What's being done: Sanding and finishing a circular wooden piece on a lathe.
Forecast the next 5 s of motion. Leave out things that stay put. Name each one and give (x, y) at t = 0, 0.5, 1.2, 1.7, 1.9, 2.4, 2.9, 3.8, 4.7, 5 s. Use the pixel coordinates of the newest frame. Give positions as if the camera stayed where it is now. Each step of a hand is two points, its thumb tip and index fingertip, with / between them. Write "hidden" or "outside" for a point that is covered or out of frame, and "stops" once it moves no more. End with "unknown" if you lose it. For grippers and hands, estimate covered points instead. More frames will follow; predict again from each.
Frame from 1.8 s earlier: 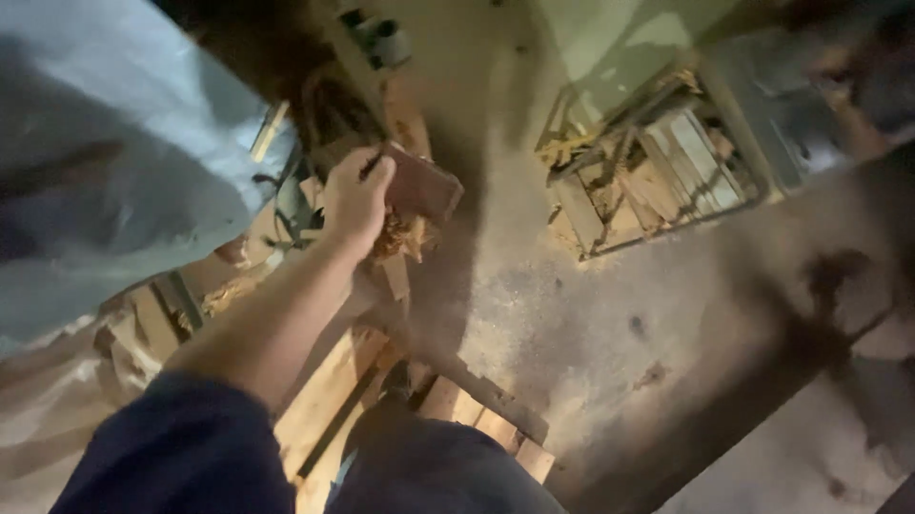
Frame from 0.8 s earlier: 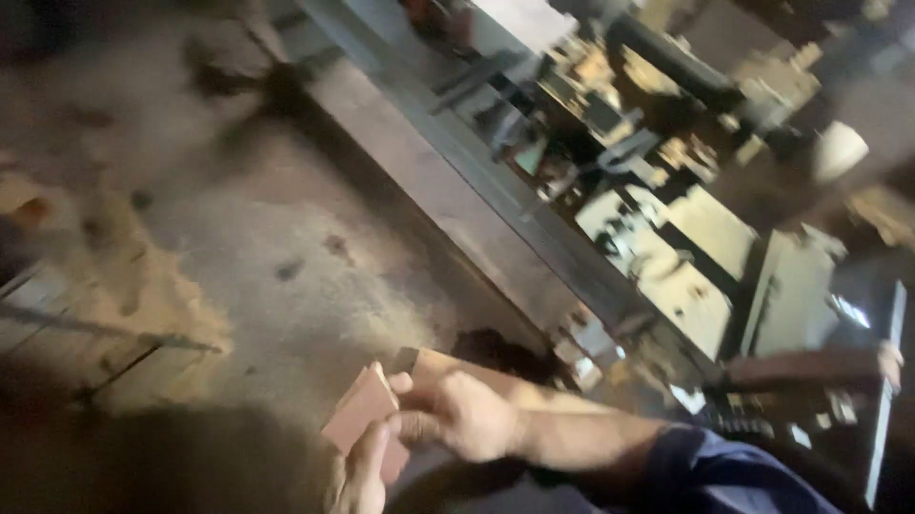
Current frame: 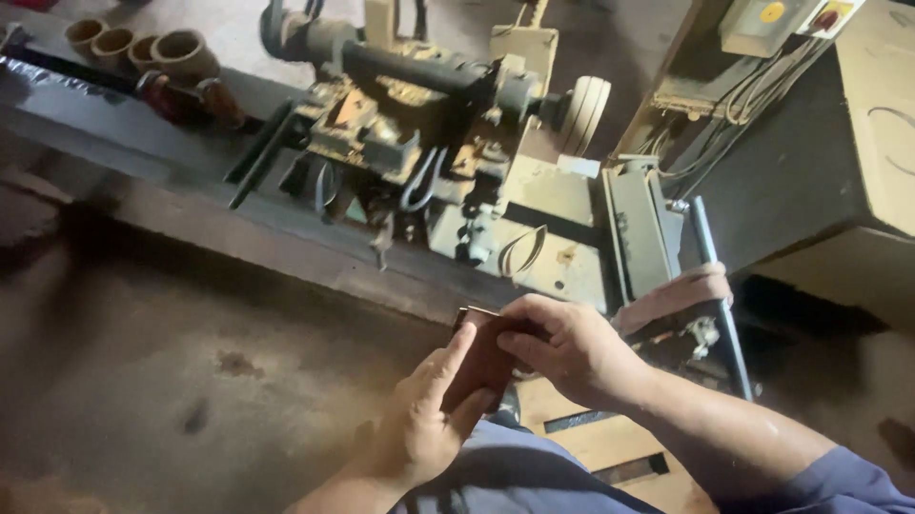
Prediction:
folded reddish-brown sandpaper: (482, 360) (593, 165) (570, 110) (576, 104) (583, 108) (574, 116) (583, 108) (579, 106) (574, 108) (590, 103)
left hand: (486, 398)/(466, 330) (578, 178)/(584, 136) (566, 123)/(574, 86) (571, 123)/(579, 84) (577, 124)/(589, 84) (562, 138)/(573, 99) (577, 126)/(595, 87) (567, 126)/(585, 84) (562, 134)/(578, 93) (587, 115)/(604, 75)
right hand: (504, 338)/(497, 329) (608, 155)/(612, 116) (556, 162)/(570, 100) (558, 161)/(576, 91) (562, 167)/(582, 98) (562, 166)/(576, 99) (571, 168)/(586, 97) (570, 164)/(580, 97) (568, 164)/(576, 97) (573, 168)/(591, 92)

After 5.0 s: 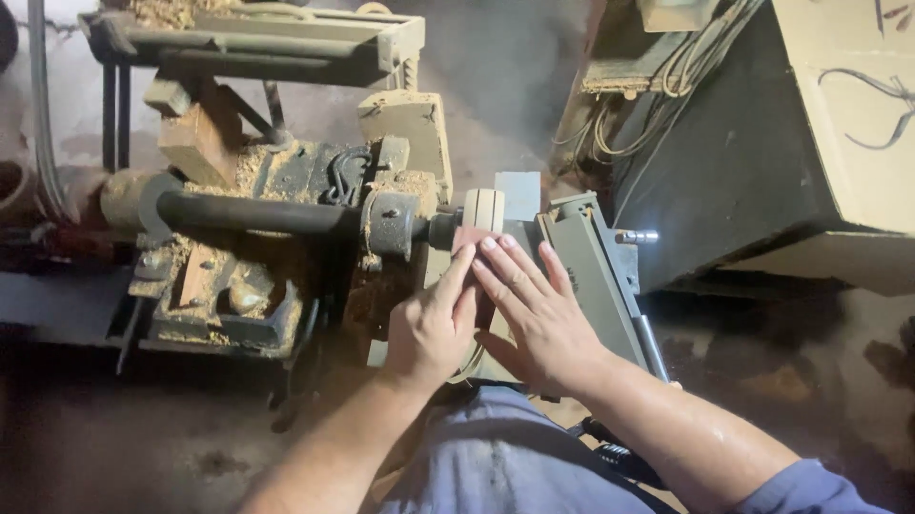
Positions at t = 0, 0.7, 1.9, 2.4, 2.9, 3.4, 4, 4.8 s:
folded reddish-brown sandpaper: (473, 268) (508, 295) (505, 299) (504, 303) (505, 304) (492, 317) (526, 302) (523, 250)
left hand: (473, 285)/(479, 241) (502, 322)/(503, 335) (509, 348)/(521, 329) (515, 357)/(519, 339) (517, 360)/(528, 342) (549, 373)/(538, 357) (503, 448)/(517, 419) (508, 422)/(512, 401)
right hand: (476, 339)/(470, 261) (482, 317)/(498, 262) (499, 306)/(495, 268) (504, 311)/(495, 278) (508, 313)/(495, 280) (515, 330)/(486, 300) (549, 308)/(526, 290) (523, 232)/(506, 233)

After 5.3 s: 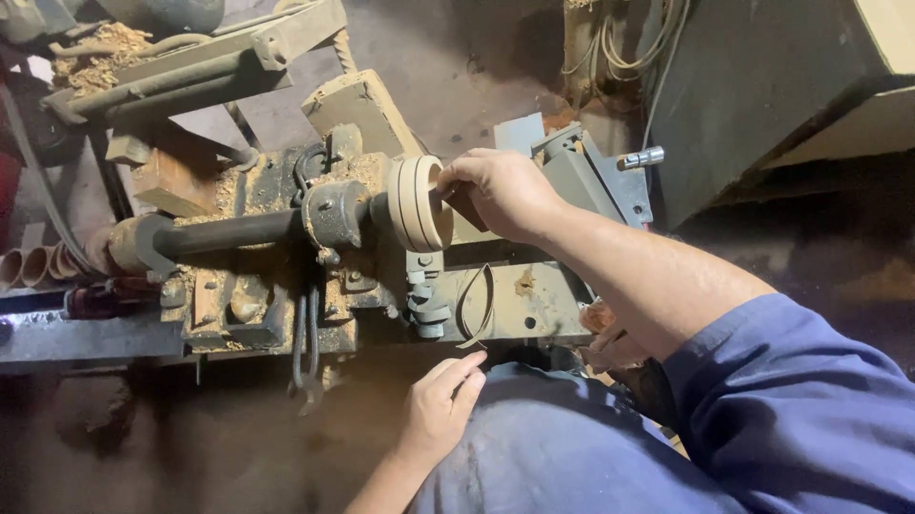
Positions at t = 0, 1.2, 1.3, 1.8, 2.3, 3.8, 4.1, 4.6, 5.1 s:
folded reddish-brown sandpaper: (465, 204) (453, 227) (459, 237) (463, 224) (477, 232) (464, 217) stops
left hand: (479, 376)/(482, 354) (480, 379)/(485, 358) (481, 378)/(486, 357) (478, 371)/(481, 356) (500, 331)/(476, 280) (524, 289)/(481, 241) (524, 294)/(481, 247) (517, 307)/(472, 254) (518, 309)/(475, 252)
right hand: (481, 184)/(441, 192) (458, 220)/(448, 213) (459, 224)/(459, 229) (479, 216)/(471, 227) (484, 208)/(480, 200) (452, 214)/(434, 200) (453, 211)/(439, 201) (450, 210)/(435, 192) (452, 209)/(447, 202)

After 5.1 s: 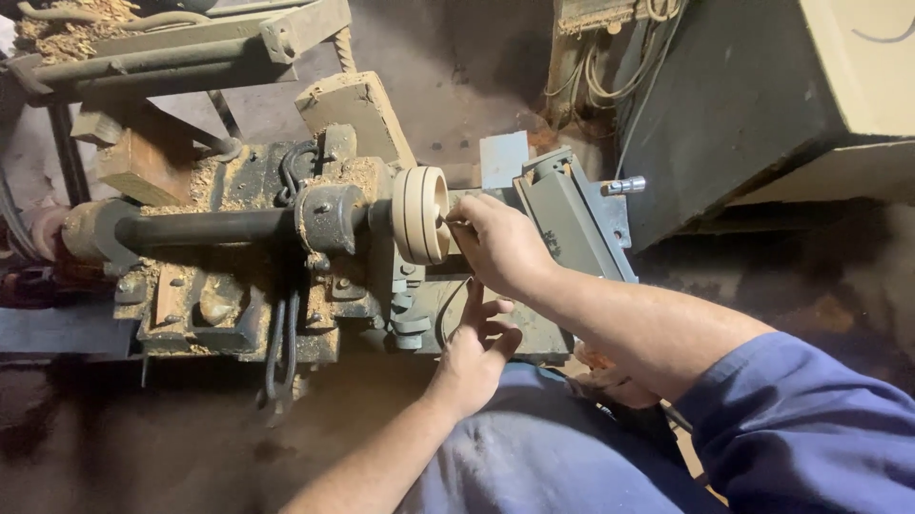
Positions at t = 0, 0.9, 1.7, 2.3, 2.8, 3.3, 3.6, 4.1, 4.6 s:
folded reddish-brown sandpaper: (460, 234) (466, 256) (458, 242) (453, 228) (449, 225) (450, 242) (451, 240) (449, 230) (464, 229)
left hand: (519, 332)/(475, 271) (491, 345)/(454, 288) (509, 310)/(463, 264) (517, 318)/(482, 266) (521, 331)/(485, 274) (513, 344)/(483, 292) (516, 351)/(489, 298) (522, 349)/(483, 289) (517, 345)/(478, 292)
right hand: (456, 226)/(451, 218) (462, 232)/(459, 218) (454, 230)/(440, 212) (453, 220)/(435, 201) (458, 219)/(436, 201) (462, 242)/(447, 227) (466, 252)/(456, 241) (462, 234)/(447, 215) (458, 210)/(435, 200)

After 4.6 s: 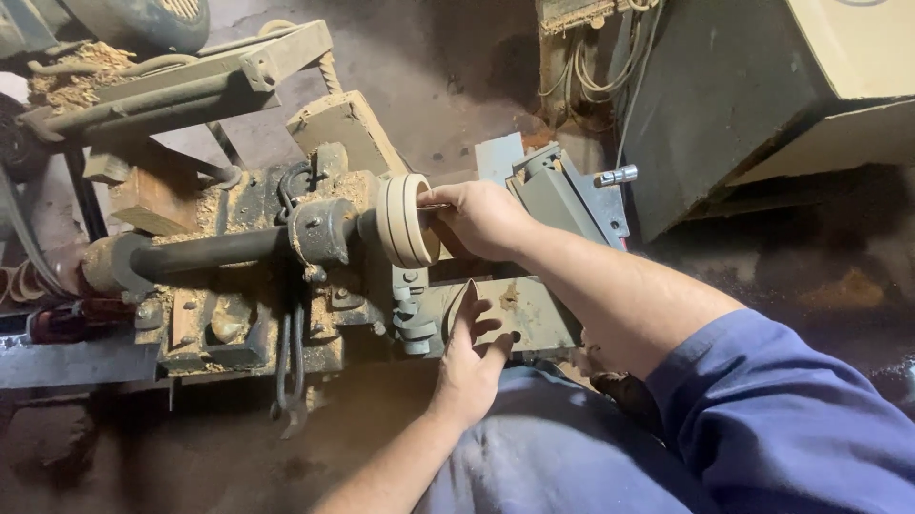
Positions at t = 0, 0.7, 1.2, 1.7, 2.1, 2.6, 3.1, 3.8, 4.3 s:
left hand: (507, 336)/(467, 288) (462, 300)/(470, 293) (469, 270)/(490, 268) (465, 258)/(487, 261) (465, 245)/(489, 251) (485, 264)/(513, 265) (488, 295)/(514, 296) (490, 305)/(516, 308) (490, 309)/(513, 313)
right hand: (440, 210)/(418, 203) (460, 212)/(439, 203) (454, 216)/(430, 203) (445, 216)/(418, 204) (450, 212)/(418, 206) (442, 208)/(423, 207) (438, 209)/(420, 222) (435, 215)/(417, 215) (454, 224)/(422, 212)

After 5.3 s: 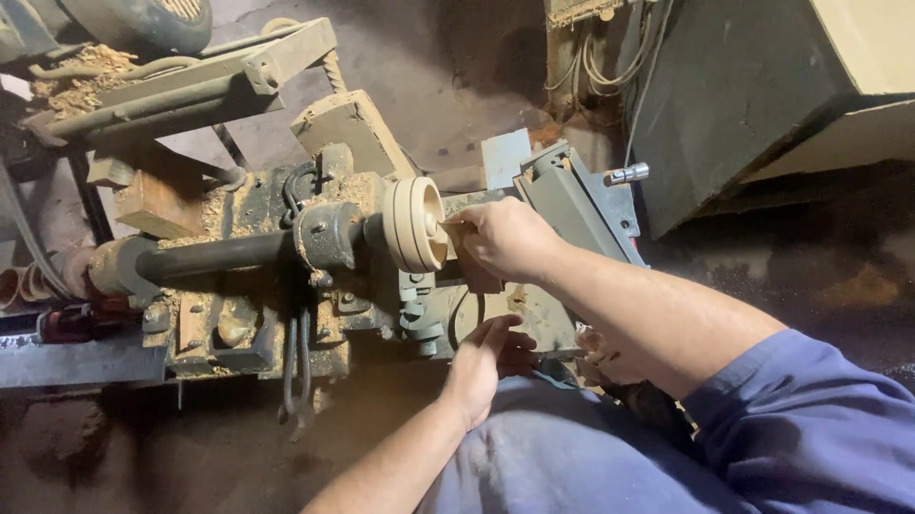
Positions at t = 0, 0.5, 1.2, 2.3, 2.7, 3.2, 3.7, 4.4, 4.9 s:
folded reddish-brown sandpaper: (473, 257) (467, 256) (462, 262) (470, 249) (474, 237) (393, 447) (310, 478) (160, 393) (154, 346)
left hand: (501, 316)/(522, 318) (503, 316)/(525, 318) (511, 317)/(528, 319) (505, 324)/(517, 323) (433, 372)/(461, 341) (352, 500)/(392, 453) outside/(295, 508) (138, 414)/(146, 385) (122, 361)/(126, 346)
right hand: (469, 234)/(453, 228) (461, 237)/(442, 227) (460, 245)/(442, 233) (458, 228)/(440, 215) (468, 215)/(465, 202) (397, 408)/(404, 401) (327, 410)/(311, 406) (408, 449)/(399, 409) (460, 431)/(465, 392)

